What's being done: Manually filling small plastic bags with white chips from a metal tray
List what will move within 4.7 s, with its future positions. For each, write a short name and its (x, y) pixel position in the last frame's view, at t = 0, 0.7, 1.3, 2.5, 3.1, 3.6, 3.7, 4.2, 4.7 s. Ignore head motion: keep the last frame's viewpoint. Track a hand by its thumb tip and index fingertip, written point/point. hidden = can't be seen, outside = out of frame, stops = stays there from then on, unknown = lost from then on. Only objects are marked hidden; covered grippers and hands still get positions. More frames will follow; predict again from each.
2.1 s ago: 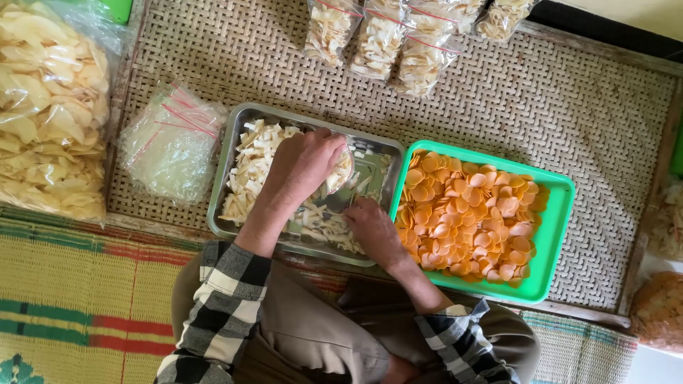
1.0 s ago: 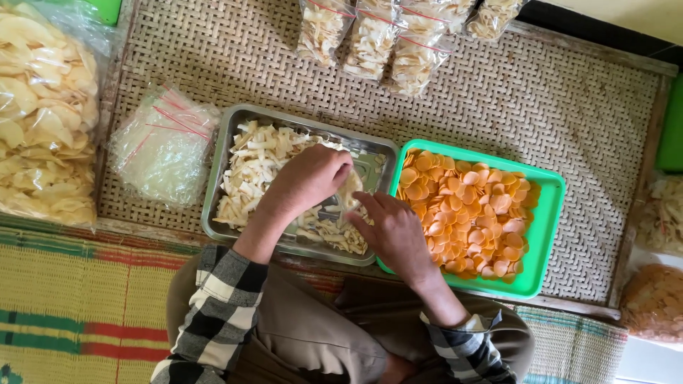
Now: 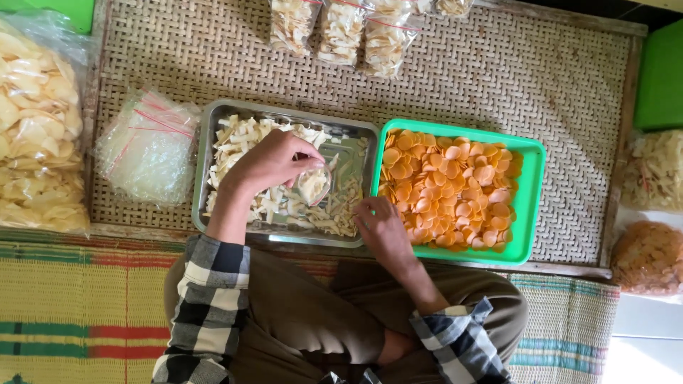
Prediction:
small zip bag of white chips: (314, 185) (317, 168) stops
left hand: (316, 163)/(319, 164) (320, 145)/(319, 149) (319, 146)/(322, 147) (318, 143)/(315, 153) (315, 141)/(308, 156) (317, 139)/(310, 152) (316, 138)/(310, 151) (317, 138)/(311, 151) (320, 142)/(315, 154)
right hand: (354, 219)/(354, 211) (331, 208)/(331, 209) (323, 203)/(320, 198) (344, 194)/(343, 187) (321, 221)/(326, 217) (343, 198)/(342, 195) (342, 209)/(337, 196) (333, 215)/(336, 213) (324, 175)/(326, 176)

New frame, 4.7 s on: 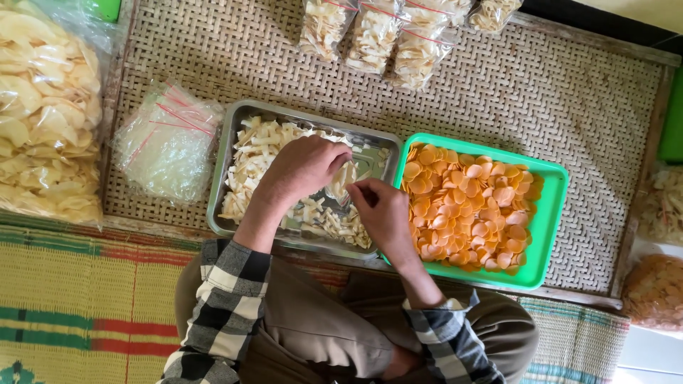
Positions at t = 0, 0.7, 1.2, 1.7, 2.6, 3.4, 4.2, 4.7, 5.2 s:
right hand: (347, 189)/(349, 191) (338, 205)/(341, 203) (354, 225)/(356, 222) (352, 220)/(350, 222) (349, 217)/(348, 219) (358, 177)/(360, 173) (343, 226)/(347, 226) (348, 227)/(347, 219) (350, 190)/(355, 186)

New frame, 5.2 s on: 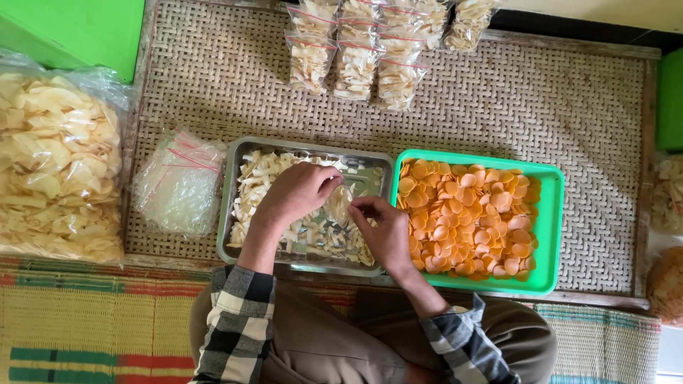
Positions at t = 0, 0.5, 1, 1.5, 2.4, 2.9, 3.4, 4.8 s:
left hand: (336, 182)/(335, 185) (337, 182)/(333, 191) (337, 182)/(335, 192) (337, 181)/(333, 190) (328, 179)/(325, 188) (328, 181)/(331, 184) (328, 181)/(331, 186) (350, 195)/(352, 194)
right hand: (349, 210)/(353, 205) (346, 197)/(350, 194) (364, 211)/(349, 203) (347, 225)/(343, 222) (357, 195)/(352, 196) (360, 202)/(367, 194) (349, 223)/(343, 205) (351, 208)/(352, 182)

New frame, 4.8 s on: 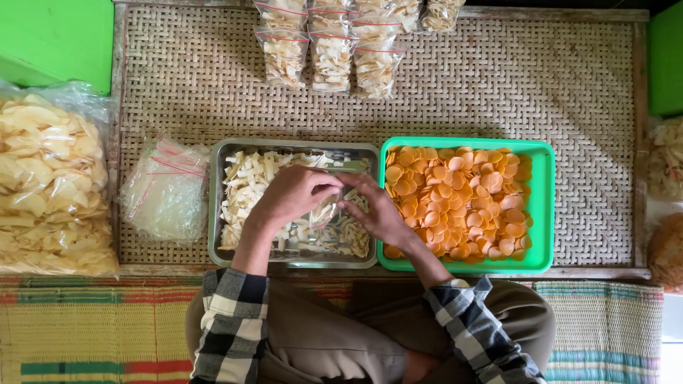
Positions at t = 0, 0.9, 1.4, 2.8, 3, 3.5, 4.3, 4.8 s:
small zip bag of white chips: (326, 208) (338, 209) (367, 216) (406, 177) (422, 157) (474, 7) outside outside
left hand: (334, 190)/(337, 189) (333, 197)/(334, 194) (364, 194)/(364, 188) (386, 159)/(392, 156) (395, 162)/(391, 131) (393, 156)/(399, 134) (405, 163)/(412, 149) (407, 160)/(411, 152)
right hand: (337, 203)/(336, 177) (357, 198)/(359, 195) (376, 196)/(375, 193) (375, 196)/(393, 167) (399, 175)/(413, 153) (455, 27)/(469, 12) outside (420, 12)/outside

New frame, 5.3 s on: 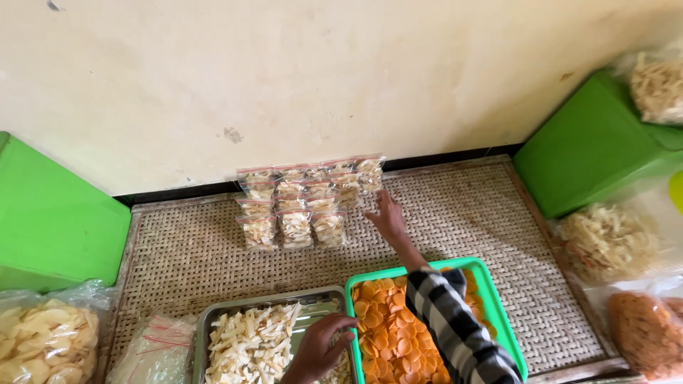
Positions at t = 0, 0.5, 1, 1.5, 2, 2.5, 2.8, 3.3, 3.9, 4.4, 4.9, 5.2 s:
empty clear zip bag with red seal: hidden hidden hidden hidden hidden hidden hidden hidden outside outside (278, 366) (310, 375)
left hand: (352, 333)/(356, 324) (353, 375)/(352, 370) outside (327, 383)/(326, 372) (187, 381)/(169, 377) outside outside outside outside outside (266, 377)/(270, 361) (299, 381)/outside
right hand: (364, 214)/(376, 193) (382, 370)/(383, 362) outside outside outside outside outside outside outside outside outside (349, 360)/(333, 360)

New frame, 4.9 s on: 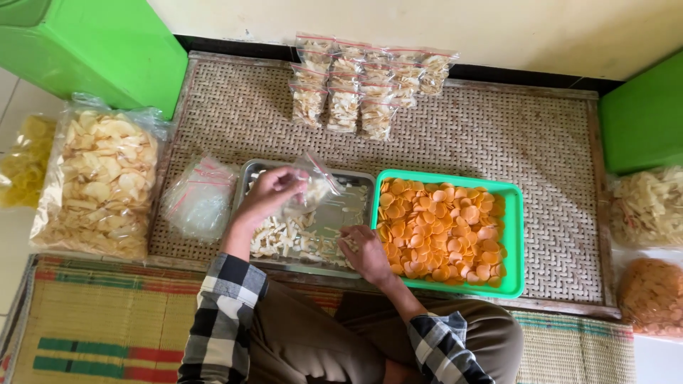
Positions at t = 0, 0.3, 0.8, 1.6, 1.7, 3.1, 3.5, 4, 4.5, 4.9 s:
empty clear zip bag with red seal: (314, 181) (334, 199) (337, 203) (338, 210) (339, 205) (336, 216) (325, 210) (324, 215) (334, 218) (337, 220)
left hand: (304, 184)/(308, 178) (327, 198)/(326, 205) (334, 207)/(335, 189) (331, 202)/(339, 199) (324, 202)/(334, 194) (327, 202)/(331, 204) (317, 195)/(316, 199) (318, 202)/(318, 204) (325, 208)/(328, 210) (330, 211)/(335, 211)
right hand: (339, 242)/(340, 232) (367, 198)/(354, 197) (355, 208)/(351, 212) (348, 215)/(348, 217) (353, 213)/(354, 216) (344, 208)/(344, 206) (347, 241)/(347, 240) (345, 234)/(344, 237) (359, 212)/(360, 207) (345, 219)/(340, 212)

